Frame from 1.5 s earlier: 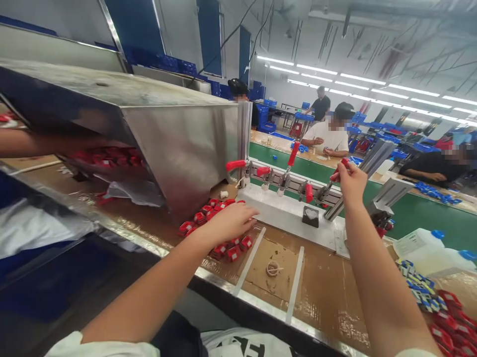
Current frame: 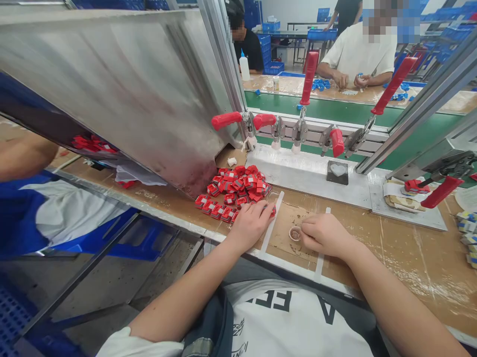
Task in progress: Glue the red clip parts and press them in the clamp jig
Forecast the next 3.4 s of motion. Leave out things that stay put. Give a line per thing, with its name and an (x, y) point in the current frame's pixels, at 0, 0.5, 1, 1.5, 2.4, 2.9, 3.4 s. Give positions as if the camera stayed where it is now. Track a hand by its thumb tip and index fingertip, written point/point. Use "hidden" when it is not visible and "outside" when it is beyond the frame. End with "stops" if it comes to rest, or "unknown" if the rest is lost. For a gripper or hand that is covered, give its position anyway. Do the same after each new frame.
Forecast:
small stack of red clip parts: (271, 211) (293, 183) (308, 197) stops
thin wooden glue stick: (297, 229) (298, 232) (325, 202) (320, 193) (323, 197) (297, 230) (323, 197)
left hand: (271, 217)/(273, 207) (293, 163)/(303, 171) (317, 205)/(315, 197) (317, 206)/(315, 200) (317, 206)/(314, 199) (315, 206)/(316, 194) (315, 207)/(318, 197)
right hand: (300, 232)/(310, 242) (303, 231)/(314, 240) (333, 199)/(342, 217) (327, 192)/(336, 206) (329, 198)/(342, 211) (303, 232)/(315, 240) (332, 196)/(337, 211)

